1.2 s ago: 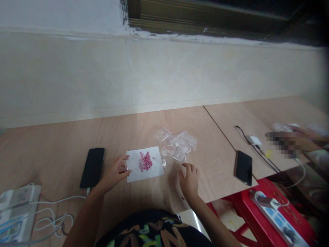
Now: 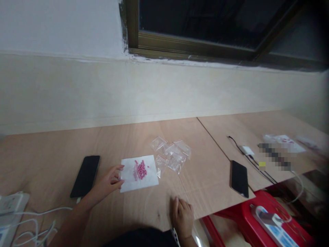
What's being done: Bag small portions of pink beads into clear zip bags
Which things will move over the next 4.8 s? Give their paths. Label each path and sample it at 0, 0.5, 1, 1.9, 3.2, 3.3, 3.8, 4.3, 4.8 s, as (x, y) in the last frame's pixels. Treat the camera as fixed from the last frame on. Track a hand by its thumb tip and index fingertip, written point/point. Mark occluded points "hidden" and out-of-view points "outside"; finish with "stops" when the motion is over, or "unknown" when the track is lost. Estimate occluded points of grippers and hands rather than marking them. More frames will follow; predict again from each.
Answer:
small clear zip bag: (129, 173) (129, 179) (130, 183) (131, 175) (138, 191) (138, 192) (138, 187) (138, 183) (140, 185)
left hand: (124, 180)/(124, 168) (124, 188)/(124, 175) (123, 191)/(124, 178) (123, 184)/(121, 172) (133, 179)/(130, 187) (133, 179)/(131, 187) (137, 176)/(135, 184) (133, 176)/(130, 184) (138, 179)/(135, 187)
right hand: (177, 202)/(173, 202) (181, 205)/(176, 200) (181, 205)/(177, 198) (143, 159)/(144, 167) (141, 174)/(144, 179) (141, 175)/(142, 180) (136, 176)/(139, 178) (140, 173)/(145, 176) (138, 175)/(141, 177)

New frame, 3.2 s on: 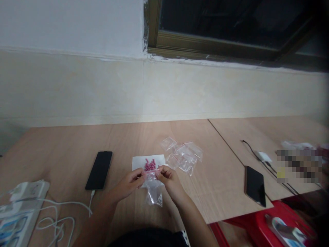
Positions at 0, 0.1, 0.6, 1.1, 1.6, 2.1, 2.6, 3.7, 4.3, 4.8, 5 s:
small clear zip bag: (153, 188) (152, 189) (153, 184) (152, 180) (154, 182) (150, 178) (191, 150) (194, 146) hidden hidden hidden
left hand: (147, 175)/(144, 183) (147, 176)/(145, 184) (151, 173)/(149, 181) (147, 173)/(144, 181) (152, 176)/(149, 183) (145, 173)/(142, 181) (137, 172)/(137, 177) (136, 180)/(137, 183) stops
right hand: (156, 171)/(158, 176) (156, 172)/(156, 177) (151, 173)/(153, 175) (154, 171)/(159, 174) (152, 172)/(155, 175) (155, 171)/(156, 177) (187, 151)/(188, 149) (174, 170)/(171, 169) (170, 160)/(168, 159) (168, 156)/(167, 152) (166, 151)/(164, 147)

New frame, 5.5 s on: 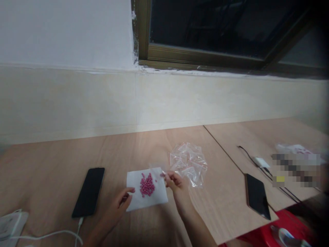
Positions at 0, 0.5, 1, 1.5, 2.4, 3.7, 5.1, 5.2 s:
small clear zip bag: (158, 172) (139, 206) (137, 214) (138, 213) (138, 214) (134, 196) (133, 193) (133, 193)
left hand: (133, 198)/(135, 194) (138, 203)/(130, 209) (142, 209)/(133, 215) (141, 212)/(133, 220) (134, 215)/(132, 216) (133, 199)/(134, 186) (136, 200)/(135, 183) (136, 199)/(135, 183)
right hand: (166, 175)/(163, 175) (148, 208)/(148, 202) (136, 219)/(139, 224) (142, 217)/(141, 225) (145, 212)/(146, 215) (161, 180)/(158, 180) (154, 173)/(152, 174) (152, 174)/(151, 175)

